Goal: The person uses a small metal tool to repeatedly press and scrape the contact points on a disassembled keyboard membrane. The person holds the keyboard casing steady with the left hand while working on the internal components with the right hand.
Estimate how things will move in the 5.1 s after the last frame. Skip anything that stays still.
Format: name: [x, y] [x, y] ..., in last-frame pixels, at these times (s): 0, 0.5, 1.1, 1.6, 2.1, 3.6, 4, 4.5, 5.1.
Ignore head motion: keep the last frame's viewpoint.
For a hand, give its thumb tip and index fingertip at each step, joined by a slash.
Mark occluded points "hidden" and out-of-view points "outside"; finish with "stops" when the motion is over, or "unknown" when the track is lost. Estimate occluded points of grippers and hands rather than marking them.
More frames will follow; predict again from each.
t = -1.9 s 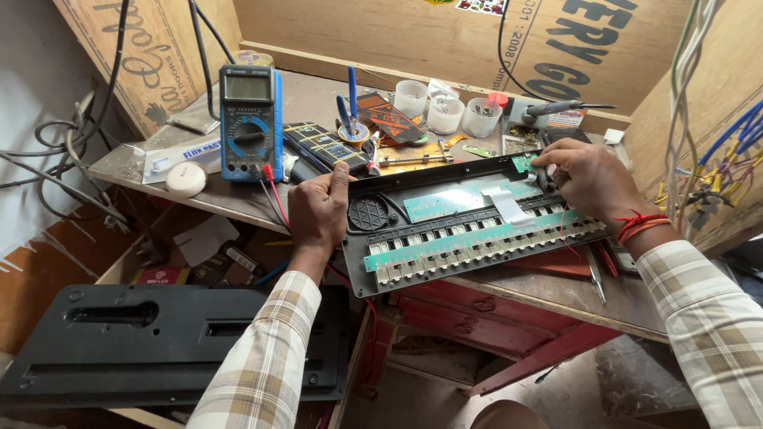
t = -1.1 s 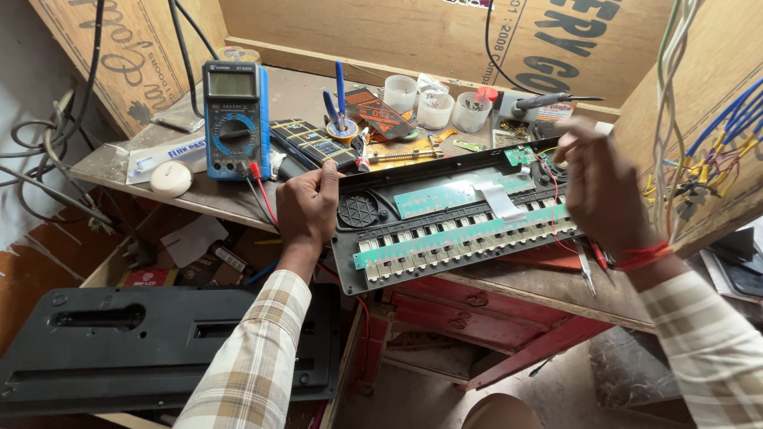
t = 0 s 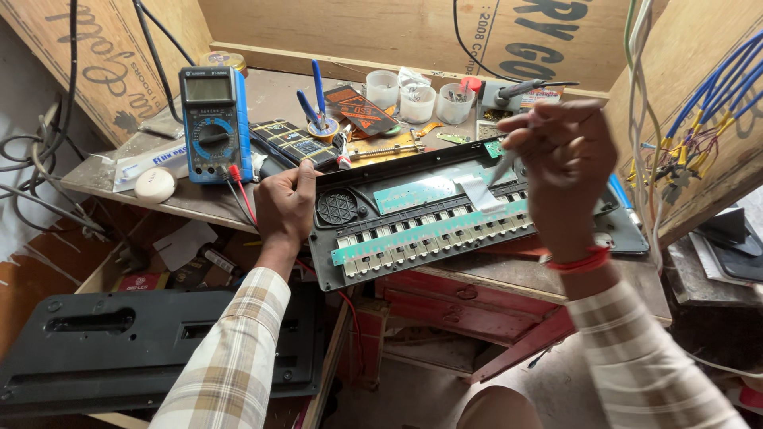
small silver precision screwdriver: [510, 156] [488, 177] [475, 190] [500, 205] [500, 201] [457, 233] [467, 189] [481, 173] [462, 193]
left hand: [307, 158]/[315, 173] [310, 158]/[319, 173] [313, 158]/[321, 179] [315, 159]/[314, 188] [317, 159]/[316, 192] stops
right hand: [520, 131]/[539, 121] [504, 158]/[537, 152] [494, 166]/[516, 153] [520, 180]/[535, 169] [497, 196]/[495, 178] [442, 229]/[438, 224] [484, 200]/[455, 193] [485, 171]/[476, 155] [469, 178]/[489, 165]

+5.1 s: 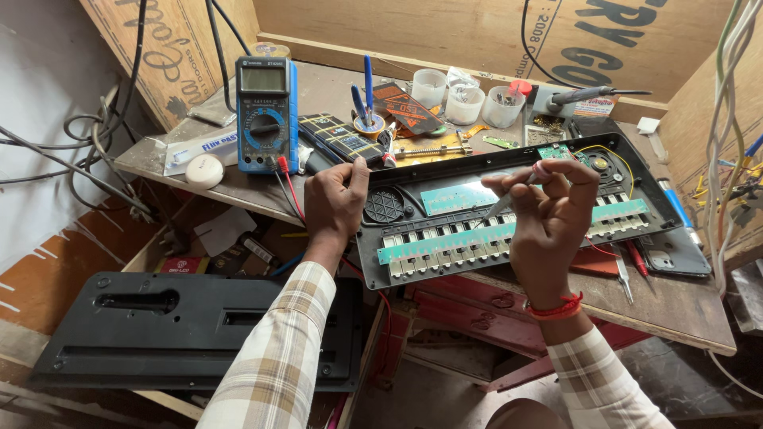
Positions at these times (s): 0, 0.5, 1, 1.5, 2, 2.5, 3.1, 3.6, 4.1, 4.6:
small silver precision screwdriver: [510, 199] [496, 191] [523, 187] [519, 185] [513, 187] [503, 189] [508, 189] [504, 192] [507, 190] [500, 192]
right hand: [518, 184]/[542, 173] [483, 207]/[519, 168] [502, 190]/[562, 166] [506, 188]/[552, 162] [499, 196]/[545, 161] [487, 200]/[532, 164] [492, 200]/[534, 166] [499, 202]/[532, 168] [491, 198]/[536, 170] [495, 197]/[528, 169]

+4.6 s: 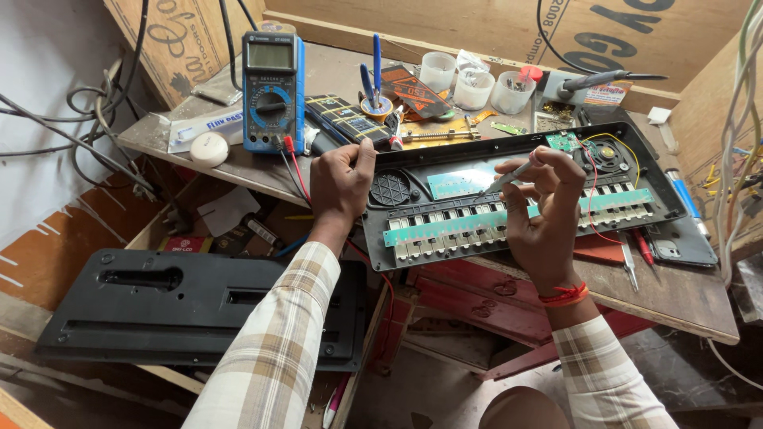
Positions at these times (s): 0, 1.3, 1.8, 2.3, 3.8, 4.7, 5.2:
small silver precision screwdriver: [508, 178] [513, 181] [497, 180] [475, 180] [469, 158] [466, 175] [457, 173]
right hand: [503, 183]/[537, 155] [500, 188]/[542, 164] [487, 189]/[530, 160] [466, 185]/[503, 155] [469, 139]/[464, 138] [470, 157]/[492, 145] [447, 166]/[471, 140]

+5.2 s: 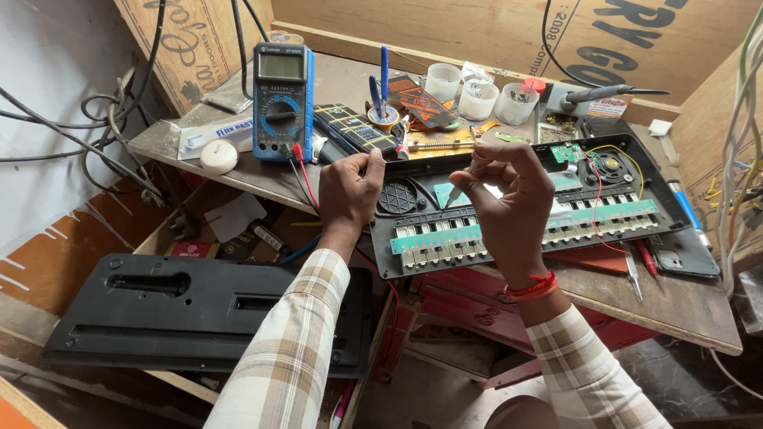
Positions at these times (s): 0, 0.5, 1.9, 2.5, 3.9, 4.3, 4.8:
small silver precision screwdriver: [463, 182] [471, 176] [430, 184] [441, 182] [447, 185] [444, 186] [439, 188]
right hand: [452, 175]/[477, 150] [460, 182]/[493, 143] [418, 195]/[443, 154] [423, 193]/[460, 150] [430, 192]/[470, 153] [427, 195]/[465, 156] [423, 198]/[450, 160]

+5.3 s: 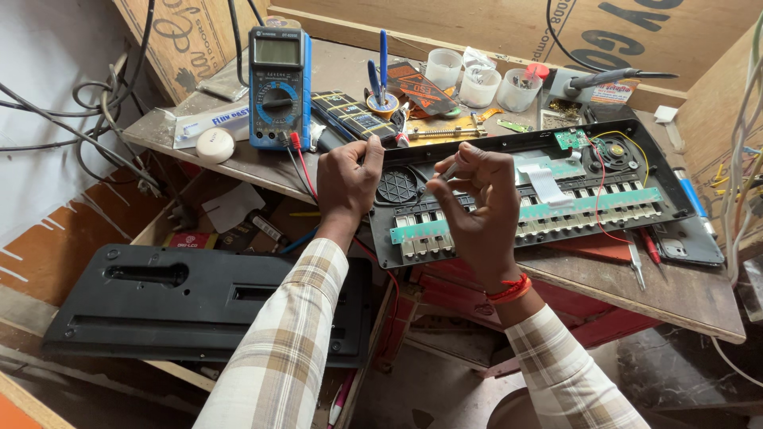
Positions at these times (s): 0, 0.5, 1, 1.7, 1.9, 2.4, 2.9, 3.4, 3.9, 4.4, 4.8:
small silver precision screwdriver: [445, 175] [448, 176] [451, 176] [455, 174] [452, 172] [427, 154] [429, 175] [484, 173] [475, 171] [473, 165] [526, 168]
right hand: [431, 185]/[461, 154] [451, 173]/[476, 144] [450, 176]/[478, 146] [452, 168]/[485, 146] [451, 165]/[479, 143] [428, 158]/[435, 116] [416, 180]/[436, 140] [473, 173]/[514, 143] [471, 174]/[500, 140] [475, 169]/[500, 128] [523, 161]/[573, 139]

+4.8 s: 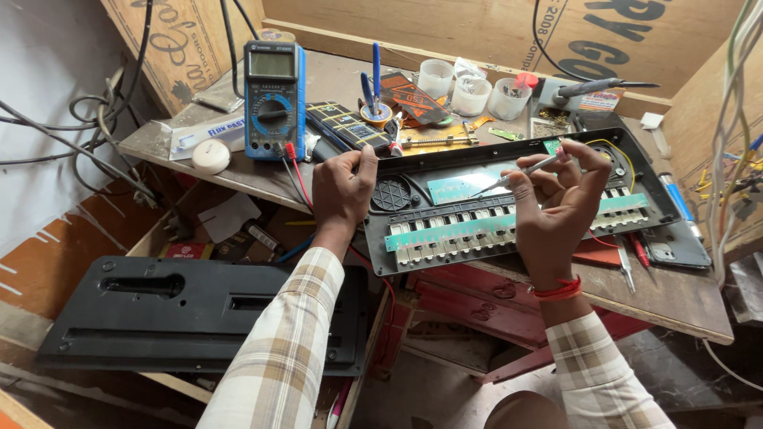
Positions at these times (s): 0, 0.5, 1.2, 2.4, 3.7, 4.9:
right hand: [514, 168]/[562, 147] [512, 174]/[554, 146] [503, 176]/[543, 142] [506, 174]/[540, 146] [498, 171]/[541, 139] [507, 177]/[538, 142]

